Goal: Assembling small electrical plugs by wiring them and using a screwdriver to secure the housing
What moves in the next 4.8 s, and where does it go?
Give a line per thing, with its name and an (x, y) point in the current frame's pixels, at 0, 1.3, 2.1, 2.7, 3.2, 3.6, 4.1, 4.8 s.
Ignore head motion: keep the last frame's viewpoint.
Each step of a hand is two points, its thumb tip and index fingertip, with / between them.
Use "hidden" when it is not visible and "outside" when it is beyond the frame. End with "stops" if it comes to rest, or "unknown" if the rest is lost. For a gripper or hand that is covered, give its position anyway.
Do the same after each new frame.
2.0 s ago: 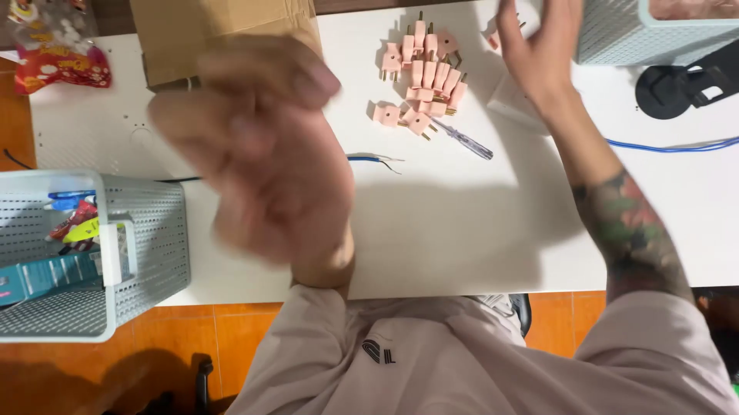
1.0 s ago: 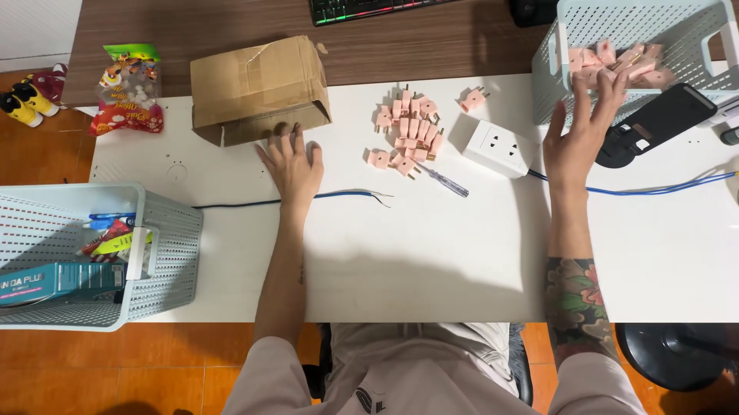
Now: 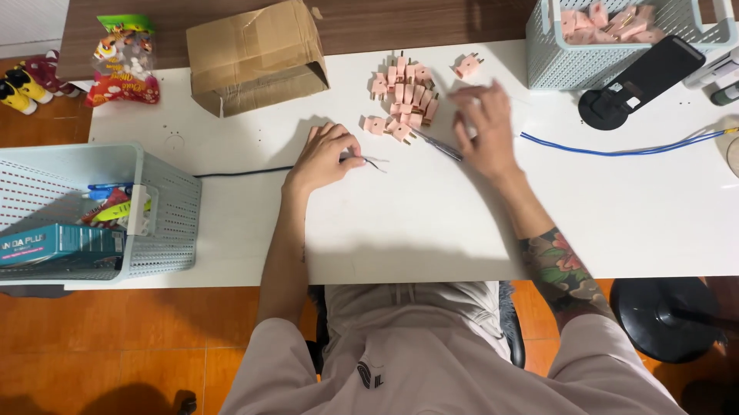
blue cable with stripped end: (277, 169) (292, 149) (275, 160) (282, 166) (290, 171) (290, 171) (272, 155) (271, 153)
clear-handled screwdriver: (442, 146) (442, 146) (442, 146) (442, 146) (442, 146) (442, 146) (442, 146) (473, 115)
left hand: (362, 163)/(354, 158) (386, 148)/(385, 153) (384, 155)/(381, 160) (381, 146)/(378, 150) (385, 148)/(381, 156) (382, 153)/(380, 159) (349, 140)/(348, 139) (386, 143)/(380, 127)
right hand: (458, 116)/(453, 102) (401, 150)/(403, 141) (398, 154)/(401, 149) (399, 156)/(406, 144) (399, 158)/(402, 154) (397, 158)/(402, 158) (429, 158)/(442, 141) (488, 121)/(479, 114)

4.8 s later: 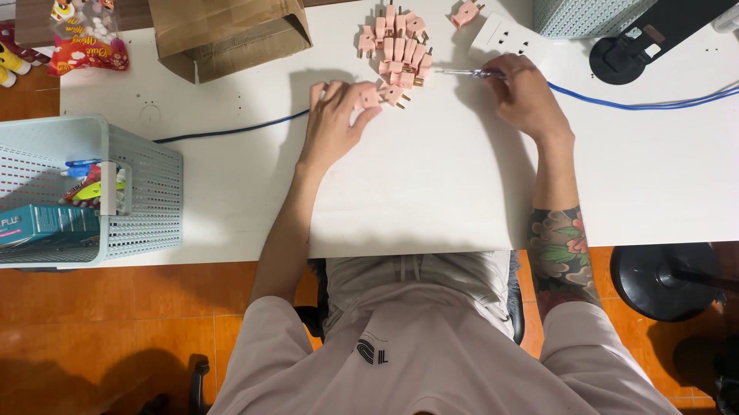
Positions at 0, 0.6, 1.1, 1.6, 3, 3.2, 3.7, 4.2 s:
clear-handled screwdriver: (476, 73) (544, 10) outside (471, 57) (462, 89) stops
pink two-pin plug: (368, 97) (400, 123) (399, 138) (401, 140) (409, 138) stops
light blue basket of pink plugs: (591, 14) (591, 14) outside outside hidden hidden hidden hidden
left hand: (379, 109)/(372, 91) (409, 134)/(403, 118) (411, 148)/(405, 129) (409, 148)/(402, 134) (358, 90)/(340, 67) (416, 147)/(408, 113) (331, 88)/(332, 79) unknown
right hand: (492, 79)/(482, 72) (547, 0)/outside outside (481, 64)/(480, 43) (461, 83)/(467, 74) (456, 86)/(462, 73) (460, 83)/(467, 57) (459, 83)/(467, 55)

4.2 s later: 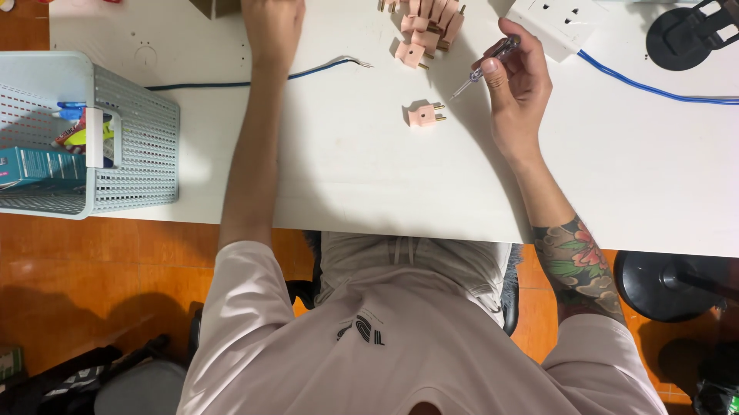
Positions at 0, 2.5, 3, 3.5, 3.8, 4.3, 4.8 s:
clear-handled screwdriver: (485, 66) (481, 65) (479, 67) (477, 71) (488, 61) (482, 59) (448, 91)
right hand: (488, 57)/(502, 24) (481, 58)/(494, 34) (479, 61)/(491, 38) (476, 63)/(489, 37) (489, 55)/(510, 17) (497, 59)/(513, 15) (456, 90)/(457, 54)

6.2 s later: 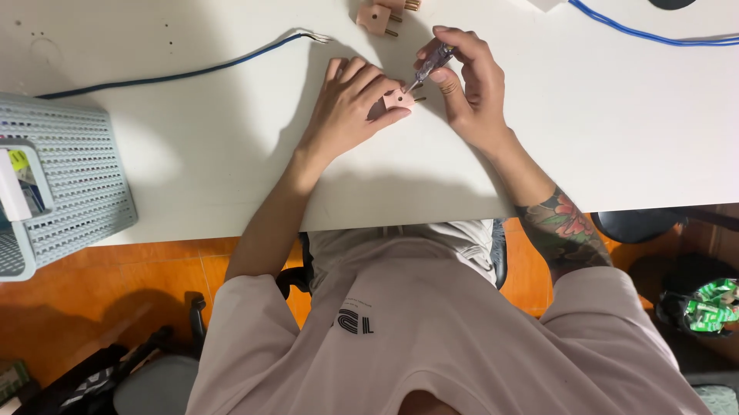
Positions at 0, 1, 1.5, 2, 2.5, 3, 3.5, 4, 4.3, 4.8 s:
clear-handled screwdriver: (428, 67) (428, 79) (421, 80) (408, 93) (408, 101) (413, 92) (411, 94) stops
right hand: (436, 70)/(440, 34) (437, 83)/(435, 44) (428, 76)/(420, 54) (409, 87)/(400, 74) (395, 114)/(388, 79) (408, 97)/(399, 70) (404, 99)/(398, 75) (398, 110)/(393, 78) (405, 101)/(399, 72) (402, 107)/(393, 79)

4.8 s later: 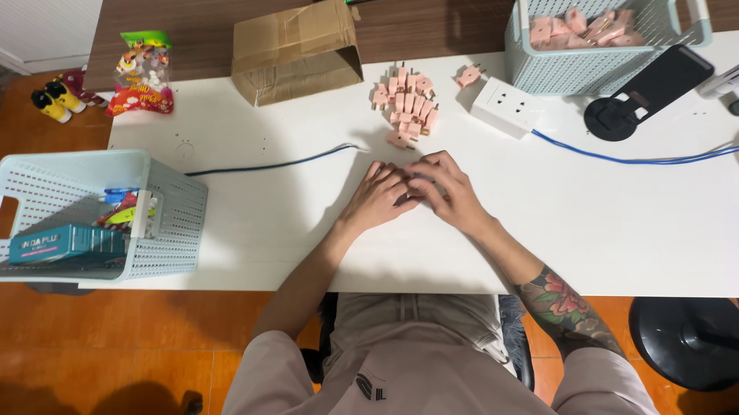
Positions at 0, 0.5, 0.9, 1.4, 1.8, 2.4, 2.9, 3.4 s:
clear-handled screwdriver: (417, 176) (420, 172) (430, 163) (453, 177) (448, 173) (437, 186) (432, 165) hidden
pink two-pin plug: (413, 191) (413, 190) (418, 184) (400, 169) (381, 155) (376, 153) (371, 151) (366, 148)
small dark screw: hidden hidden hidden (422, 176) (422, 170) (409, 187) (403, 179) (395, 170)
bunch of pink plugs: (406, 103) (406, 103) (406, 103) (406, 103) (406, 103) (406, 103) (406, 103) (383, 108)
left hand: (421, 198)/(408, 189) (422, 199)/(412, 186) (421, 196)/(410, 188) (391, 159)/(396, 145) (369, 146)/(370, 134) (363, 146)/(365, 133) (357, 143)/(359, 130) (353, 142)/(355, 129)
right hand: (413, 184)/(407, 165) (415, 179)/(411, 156) (427, 167)/(427, 145) (427, 175)/(428, 174) (427, 173)/(431, 165) (414, 192)/(416, 187) (406, 170)/(413, 156) (390, 129)/(397, 102)

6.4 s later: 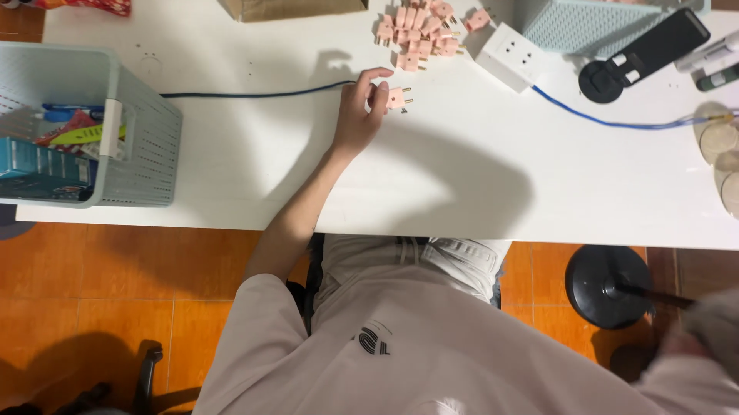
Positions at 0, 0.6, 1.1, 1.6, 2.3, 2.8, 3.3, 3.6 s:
clear-handled screwdriver: hidden (455, 130) (449, 139) (476, 124) (460, 106) (455, 108) (448, 116) (451, 116)
pink two-pin plug: (394, 98) (420, 126) (422, 140) stops
left hand: (384, 86)/(393, 79) (416, 117)/(420, 109) (405, 119)/(410, 100) (421, 143)/(421, 124) (433, 138)/(427, 130) (432, 138)/(425, 131) stops

